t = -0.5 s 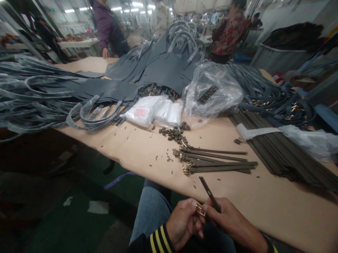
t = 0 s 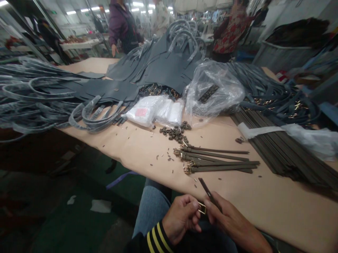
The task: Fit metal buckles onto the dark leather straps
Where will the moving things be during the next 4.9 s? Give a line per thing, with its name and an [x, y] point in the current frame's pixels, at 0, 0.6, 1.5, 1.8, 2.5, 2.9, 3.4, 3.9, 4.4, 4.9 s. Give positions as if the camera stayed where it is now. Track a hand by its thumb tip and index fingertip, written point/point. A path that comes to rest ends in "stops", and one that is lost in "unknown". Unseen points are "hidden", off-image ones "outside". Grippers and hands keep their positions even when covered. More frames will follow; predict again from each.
dark olive leather strap: [211, 198] [211, 214] [210, 216] [213, 217] [198, 201] [199, 208] [194, 202] [192, 205] [197, 212] [197, 216]
gold metal buckle: [202, 208] [199, 206] [201, 208] [206, 208] [209, 209] [204, 206] [204, 207] [203, 209] [200, 213] [201, 219]
left hand: [201, 202]/[199, 209] [198, 198]/[197, 207] [202, 200]/[206, 200] [202, 204]/[209, 205] [209, 207]/[212, 209] [199, 197]/[202, 205] [202, 207]/[202, 199] [201, 209]/[202, 208] [199, 202]/[196, 207] [196, 204]/[192, 209]
right hand: [203, 200]/[206, 211] [215, 219]/[222, 239] [216, 220]/[212, 234] [218, 222]/[212, 235] [209, 208]/[211, 214] [202, 204]/[207, 213] [202, 203]/[208, 213] [201, 210]/[204, 209] [199, 211]/[203, 213] [199, 222]/[200, 221]

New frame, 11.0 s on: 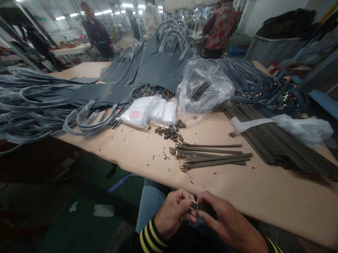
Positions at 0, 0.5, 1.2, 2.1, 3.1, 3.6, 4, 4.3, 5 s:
dark olive leather strap: [203, 208] [200, 220] [196, 210] [201, 212] [197, 189] [195, 182] [194, 176] [192, 172] [213, 168]
gold metal buckle: [194, 206] [196, 218] [190, 208] [195, 212] [185, 188] [183, 183] [182, 179] [181, 175] [192, 186]
small dark keeper loop: hidden hidden hidden hidden hidden hidden [186, 137] [195, 168] [201, 181]
left hand: [192, 200]/[191, 204] [196, 227]/[193, 217] [200, 213]/[188, 210] [195, 210]/[191, 211] [186, 188]/[190, 195] unknown
right hand: [201, 211]/[201, 213] [204, 218]/[211, 227] [201, 211]/[203, 216] [205, 214]/[208, 220] unknown

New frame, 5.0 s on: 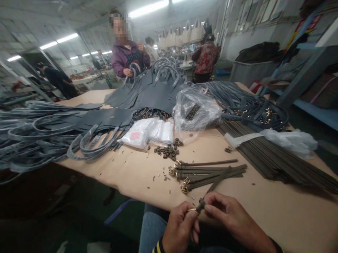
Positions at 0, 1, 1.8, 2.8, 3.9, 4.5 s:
dark olive leather strap: [212, 188] [219, 191] [238, 209] [226, 198] [238, 202] [244, 209]
gold metal buckle: [193, 209] [195, 209] [198, 217] [196, 212] [201, 216] hidden
small dark keeper loop: [202, 203] [199, 208] hidden hidden [208, 216] [208, 217]
left hand: [197, 209]/[199, 221] [197, 209]/[201, 223] [208, 226]/[208, 213] [199, 214]/[203, 213] [200, 215]/[205, 217] [199, 217]/[205, 224]
right hand: [205, 206]/[209, 212] [200, 210]/[200, 211] [206, 215]/[207, 219] [208, 213]/[203, 214] [209, 216]/[208, 218] [209, 217]/[217, 223]

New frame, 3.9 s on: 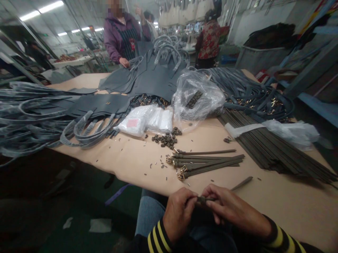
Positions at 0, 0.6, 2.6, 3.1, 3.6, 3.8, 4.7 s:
dark olive leather strap: [232, 189] [238, 195] [199, 186] [204, 191] [209, 197] [209, 197] [207, 202]
gold metal buckle: [195, 201] hidden hidden [193, 188] [199, 194] hidden hidden
small dark keeper loop: [202, 201] [202, 202] hidden [199, 189] [205, 196] [205, 196] hidden
left hand: [195, 200]/[200, 202] [194, 202]/[198, 208] [195, 184]/[196, 185] [196, 190]/[196, 189] [199, 193]/[198, 195] [200, 191]/[199, 197] [200, 206]/[203, 202]
right hand: [204, 202]/[203, 203] [204, 202]/[211, 208] unknown

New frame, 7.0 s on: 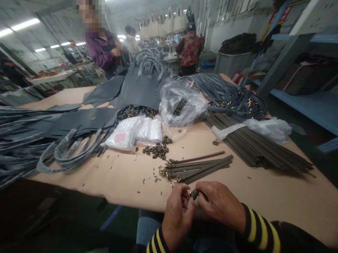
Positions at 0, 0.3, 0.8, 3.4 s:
dark olive leather strap: [203, 195] [197, 196] [182, 168] hidden
gold metal buckle: [189, 195] [181, 199] [171, 172] hidden
small dark keeper loop: [195, 194] [188, 199] hidden hidden
left hand: [189, 201]/[192, 196] [188, 204]/[190, 199] [169, 175]/[170, 168] [178, 168]/[173, 158]
right hand: [202, 194]/[201, 201] [193, 199]/[196, 209] [182, 172]/[175, 161] [277, 209]/[260, 208]

